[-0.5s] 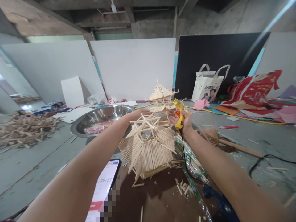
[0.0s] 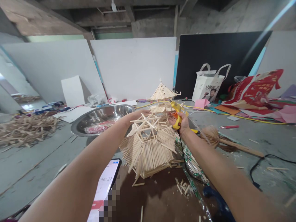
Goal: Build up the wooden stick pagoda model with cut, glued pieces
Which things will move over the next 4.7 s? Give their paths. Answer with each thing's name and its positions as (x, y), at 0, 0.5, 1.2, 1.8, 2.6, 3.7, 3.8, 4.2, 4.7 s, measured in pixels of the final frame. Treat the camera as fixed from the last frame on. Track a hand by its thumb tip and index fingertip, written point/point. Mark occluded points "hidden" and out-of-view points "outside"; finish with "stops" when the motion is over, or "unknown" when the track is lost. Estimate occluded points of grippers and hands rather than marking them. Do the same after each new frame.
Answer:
yellow hot glue gun: (178, 114) (177, 118) (180, 112) (176, 109) (176, 114) (177, 117) (175, 118) (180, 121) (180, 123)
open-topped stick pagoda tier: (150, 147) (150, 147) (150, 147) (150, 147) (150, 147) (150, 147) (150, 147) (150, 147) (145, 154)
short wooden stick: hidden hidden (125, 115) (125, 118) (125, 119) (127, 124) (126, 125) (125, 132) (127, 128)
left hand: (150, 107)/(151, 107) (137, 108)/(135, 112) (126, 111)/(127, 117) (126, 113)/(128, 118) (124, 115)/(127, 120) (125, 119)/(129, 125) (124, 120)/(128, 126) (122, 127)/(128, 133) (130, 136)/(136, 139)
right hand: (177, 113)/(176, 114) (176, 116)/(175, 116) (180, 111)/(177, 112) (177, 109)/(174, 105) (176, 113)/(172, 108) (176, 117)/(173, 113) (175, 118)/(172, 115) (178, 119)/(173, 115) (178, 124)/(171, 119)

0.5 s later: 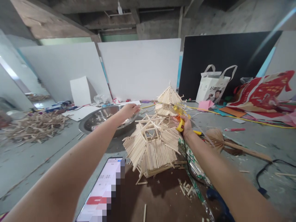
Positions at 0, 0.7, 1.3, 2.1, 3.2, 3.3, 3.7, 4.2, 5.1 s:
yellow hot glue gun: (181, 118) (184, 113) (180, 110) (180, 114) (181, 118) (179, 119) (183, 121) (184, 123) (170, 117)
open-topped stick pagoda tier: (153, 147) (153, 147) (153, 147) (153, 147) (153, 147) (153, 147) (153, 147) (151, 152) (150, 154)
short wooden stick: hidden (131, 115) (131, 117) (131, 118) (132, 123) (132, 124) (130, 131) (133, 127) (137, 120)
left hand: (141, 108)/(139, 112) (132, 111)/(132, 117) (132, 113)/(133, 118) (130, 115)/(133, 120) (131, 119)/(134, 124) (130, 119)/(134, 125) (129, 126)/(133, 131) (135, 135)/(141, 138) (133, 119)/(129, 128)
right hand: (180, 116)/(179, 117) (184, 112)/(181, 113) (181, 110)/(178, 106) (180, 114)/(176, 109) (180, 118)/(177, 114) (179, 119)/(176, 115) (182, 120)/(177, 116) (182, 125)/(175, 120) (164, 126)/(167, 131)

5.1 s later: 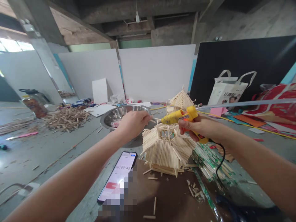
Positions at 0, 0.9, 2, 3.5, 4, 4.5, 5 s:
left hand: (152, 117)/(147, 124) (150, 119)/(149, 121) (152, 119)/(151, 122) (154, 121)/(153, 123) stops
right hand: (180, 125)/(182, 129) (175, 121)/(184, 132) (175, 122)/(186, 130) (178, 121)/(184, 130) stops

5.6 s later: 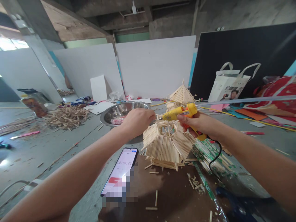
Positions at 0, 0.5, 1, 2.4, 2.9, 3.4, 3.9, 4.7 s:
yellow hot glue gun: (186, 115) (194, 108) (220, 115) (251, 118) (248, 119) (247, 119) (245, 120) (243, 120)
right hand: (176, 117)/(183, 126) (188, 106)/(185, 113) (225, 109)/(210, 117) (279, 114)/(239, 123) (275, 116)/(234, 124) (268, 117)/(232, 124) (265, 116)/(231, 124) (263, 116)/(230, 124)

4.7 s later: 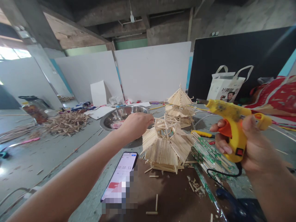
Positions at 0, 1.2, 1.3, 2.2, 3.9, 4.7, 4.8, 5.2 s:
yellow hot glue gun: (234, 121) (234, 122) (234, 122) (233, 121) (234, 121) (233, 121) (234, 121) (250, 121)
left hand: (152, 120)/(151, 123) (151, 121)/(152, 124) (150, 121)/(151, 124) (148, 121)/(152, 124) (149, 122)/(153, 124) (152, 119)/(153, 114) (149, 116)/(150, 112) (151, 179)/(147, 185)
right hand: (251, 117)/(222, 125) (249, 117)/(223, 126) (250, 118)/(223, 126) (251, 118)/(222, 125) (251, 117)/(222, 125) (251, 117)/(222, 125) (251, 117)/(222, 125) (288, 123)/(236, 126)

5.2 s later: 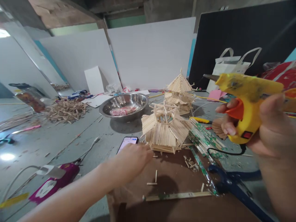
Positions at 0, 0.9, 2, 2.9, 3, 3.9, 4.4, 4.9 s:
yellow hot glue gun: (247, 100) (243, 132) (246, 142) stops
blue cutting pliers: (229, 183) (229, 183) (229, 183) (244, 160) (231, 160) (232, 165) (203, 173) (193, 176)
short wooden stick: (156, 176) hidden (165, 170) (174, 175) (177, 164) (180, 167) (184, 172) (186, 175)
left hand: (149, 158)/(146, 162) (156, 174)/(156, 176) (163, 170)/(162, 174) (175, 177)/(170, 185) (180, 166)/(182, 171) (184, 171)/(186, 171) (187, 177)/(188, 186) (188, 183)/(187, 196)
right hand: (285, 98)/(233, 106) (240, 126)/(237, 130) unknown

